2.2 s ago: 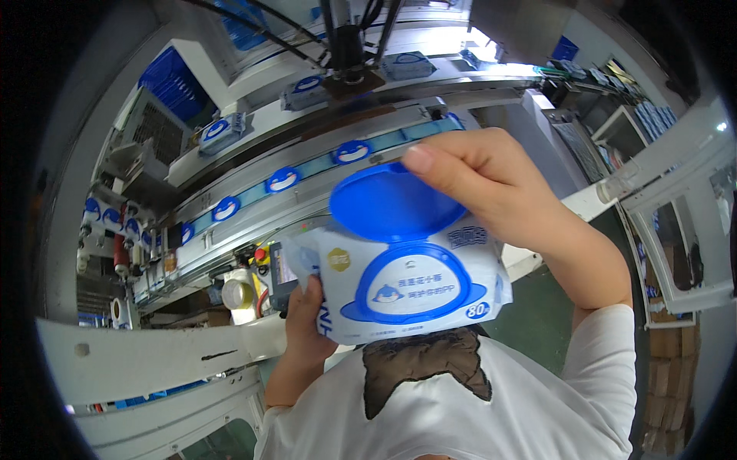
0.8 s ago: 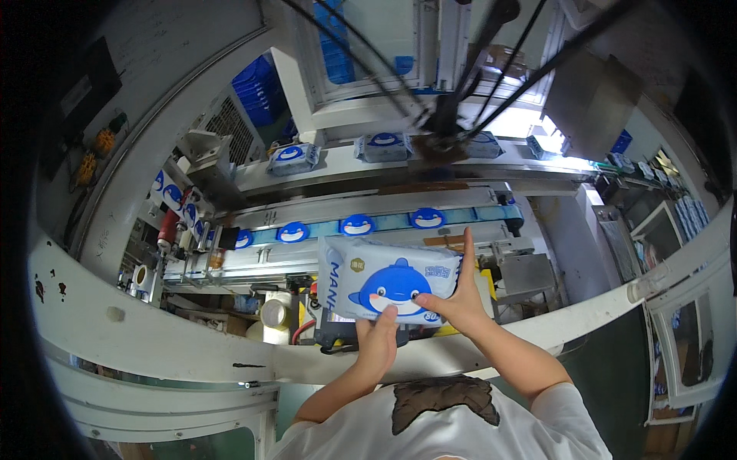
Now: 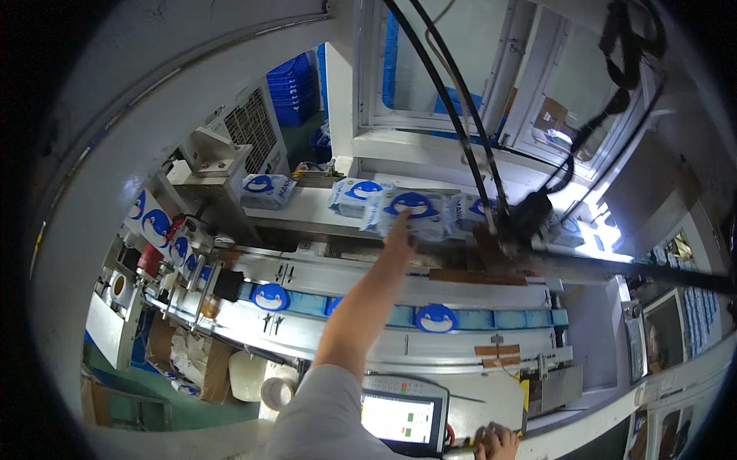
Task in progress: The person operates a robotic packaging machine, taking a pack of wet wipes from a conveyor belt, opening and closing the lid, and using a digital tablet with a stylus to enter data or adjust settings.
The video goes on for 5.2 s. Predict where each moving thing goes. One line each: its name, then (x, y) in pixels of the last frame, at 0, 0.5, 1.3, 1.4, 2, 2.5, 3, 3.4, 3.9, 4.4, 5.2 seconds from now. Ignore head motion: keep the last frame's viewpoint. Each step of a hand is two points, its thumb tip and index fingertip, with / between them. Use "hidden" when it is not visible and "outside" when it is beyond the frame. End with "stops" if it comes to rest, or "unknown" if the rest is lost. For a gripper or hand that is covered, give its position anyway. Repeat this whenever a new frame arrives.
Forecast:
blue whale wet wipes pack: (411, 213) (377, 204) (304, 196) (304, 196) (304, 196) hidden hidden hidden hidden hidden hidden
blue whale wet wipes pack: hidden hidden (471, 212) (471, 212) (402, 231) outside outside outside outside outside (360, 265)
left hand: (407, 210)/(400, 219) (376, 211)/(352, 221) (438, 214)/(441, 218) (442, 217)/(444, 222) (359, 240)/(362, 236) outside/(349, 445) outside outside/(485, 457) outside outside (350, 268)/(353, 259)
right hand: (481, 446)/(492, 428) (483, 449)/(490, 433) (480, 451)/(493, 430) (479, 453)/(492, 431) (477, 444)/(487, 426) (519, 443)/(506, 399) outside outside outside outside (473, 449)/(477, 437)

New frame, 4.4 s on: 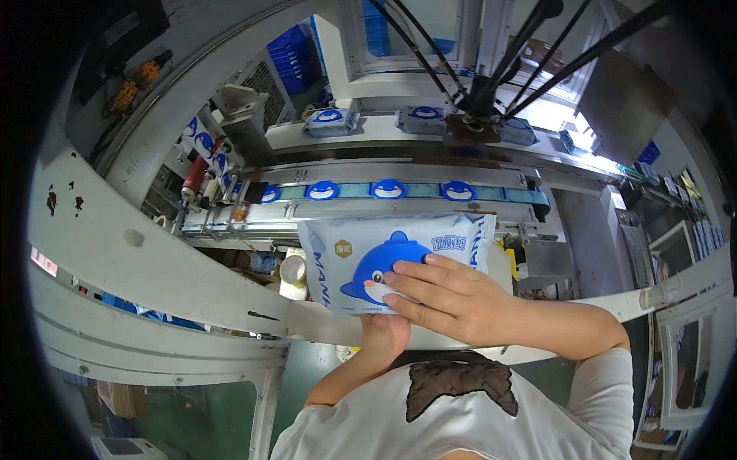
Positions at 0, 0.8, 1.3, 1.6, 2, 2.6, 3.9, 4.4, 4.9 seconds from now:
blue whale wet wipes pack: (397, 263) (351, 148) (366, 123) (352, 125) (352, 125) (352, 125) hidden hidden hidden
blue whale wet wipes pack: hidden hidden hidden (481, 124) (452, 123) (414, 124) (425, 313) (434, 307) (413, 269)
left hand: (379, 311)/(385, 261) (343, 149)/(348, 151) (371, 124)/(367, 133) (355, 140)/(349, 149) (386, 139)/(385, 141) (396, 137)/(397, 140) (409, 308)/(405, 275) (449, 309)/(444, 271) (415, 314)/(399, 277)
right hand: (422, 317)/(405, 298) (468, 317)/(470, 304) (473, 319)/(472, 307) (469, 323)/(469, 310) (469, 323)/(476, 304) (471, 326)/(477, 311) (514, 268)/(502, 244) (493, 312)/(486, 281) (454, 245)/(441, 226)

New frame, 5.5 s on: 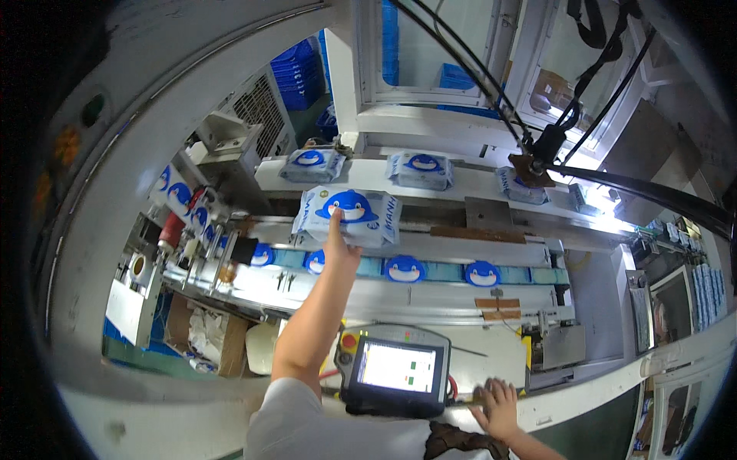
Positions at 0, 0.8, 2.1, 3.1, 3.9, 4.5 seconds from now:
blue whale wet wipes pack: (348, 216) (307, 166) hidden hidden hidden hidden
touchscreen control tablet with red stop button: (396, 368) (396, 368) (390, 385) (398, 388) stops
black stylus: (468, 351) (468, 351) (487, 361) (449, 386) (440, 401) (446, 396)
left hand: (338, 212)/(342, 212) (375, 214)/(373, 211) (375, 437)/(373, 412) stops
right hand: (472, 408)/(482, 388) (474, 409)/(481, 388) (475, 382)/(474, 377) (428, 389)/(431, 387) (425, 401)/(426, 401) (429, 399)/(433, 397)

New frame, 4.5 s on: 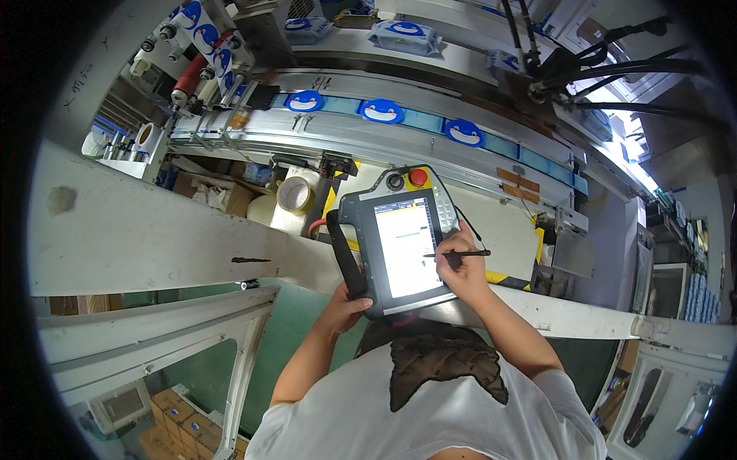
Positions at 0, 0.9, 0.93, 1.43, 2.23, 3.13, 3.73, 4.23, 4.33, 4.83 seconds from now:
touchscreen control tablet with red stop button: (403, 245) (396, 236) (399, 234) (409, 217) (411, 222) (411, 222) (397, 227) (396, 237) stops
black stylus: (458, 254) (493, 231) (493, 231) (493, 231) (493, 231) (493, 231) (476, 227) (467, 236) (456, 238) (448, 243)
left hand: (372, 302)/(376, 270) (388, 298)/(386, 265) (393, 295)/(389, 263) (427, 280)/(426, 283) (417, 296)/(410, 294) (421, 284)/(425, 286) (402, 280)/(393, 267) (367, 298)/(366, 260) stops
right hand: (437, 259)/(442, 256) (525, 247)/(515, 248) (526, 249)/(518, 249) (520, 268)/(526, 262) (516, 272)/(520, 265) (518, 272)/(523, 267) (472, 245)/(473, 240) (436, 237)/(437, 235) (429, 240)/(431, 238) (427, 245)/(426, 242)

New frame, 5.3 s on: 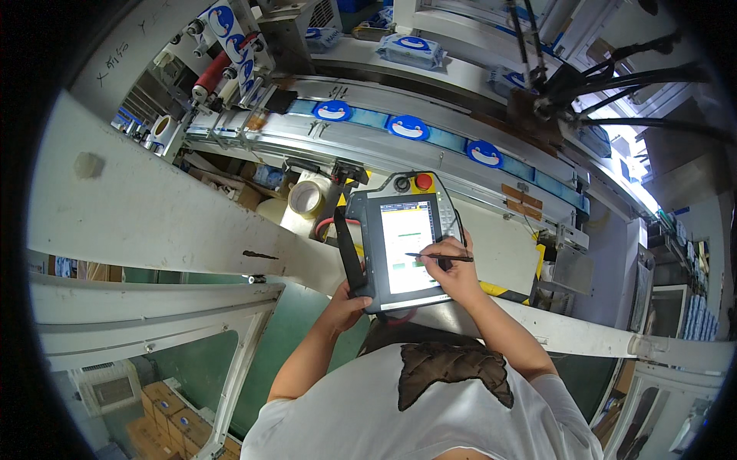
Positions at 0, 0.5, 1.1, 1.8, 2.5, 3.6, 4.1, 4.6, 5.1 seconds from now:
touchscreen control tablet with red stop button: (404, 246) (404, 246) (403, 246) (404, 245) (392, 234) (410, 224) stops
black stylus: (441, 256) (447, 249) (448, 252) (456, 252) (476, 223) stops
left hand: (372, 299)/(373, 268) (372, 300)/(373, 267) (371, 301)/(371, 267) (372, 301)/(373, 266) (385, 291)/(389, 272) (397, 289)/(387, 294) (398, 291)/(389, 295) (401, 296)/(391, 299) (423, 122)/(420, 116)
right hand: (425, 259)/(425, 258) (431, 252)/(431, 249) (431, 255)/(431, 255) (440, 253)/(441, 253) (521, 254)/(509, 255) (531, 300)/(535, 298) (532, 301)/(538, 298) stops

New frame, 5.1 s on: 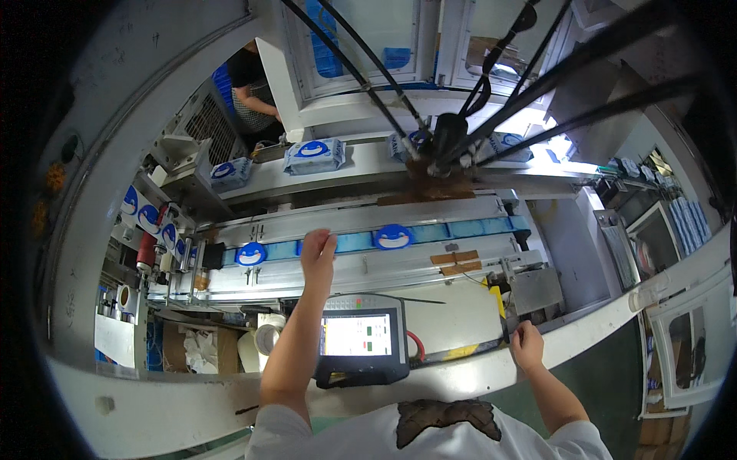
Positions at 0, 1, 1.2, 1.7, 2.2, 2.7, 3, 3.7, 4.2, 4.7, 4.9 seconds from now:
blue whale wet wipes pack: hidden hidden hidden hidden (448, 143) (448, 143) (378, 148) (290, 294) (431, 375) (428, 392) (431, 395)
left hand: (333, 239)/(329, 234) (345, 177)/(347, 182) (354, 170)/(357, 173) (352, 157)/(356, 169) (348, 155)/(347, 159) (376, 154)/(383, 158) (355, 162)/(353, 167) (257, 322)/(262, 296) (365, 397)/(363, 363) unknown
right hand: (516, 333)/(521, 332) (526, 343)/(528, 340) (527, 344)/(529, 341) (527, 348)/(529, 347) (526, 346)/(529, 344) (527, 349)/(530, 346) (525, 345)/(527, 341) (507, 334)/(508, 329) (521, 325)/(506, 308) (482, 436)/(484, 422) (467, 437)/(462, 423)

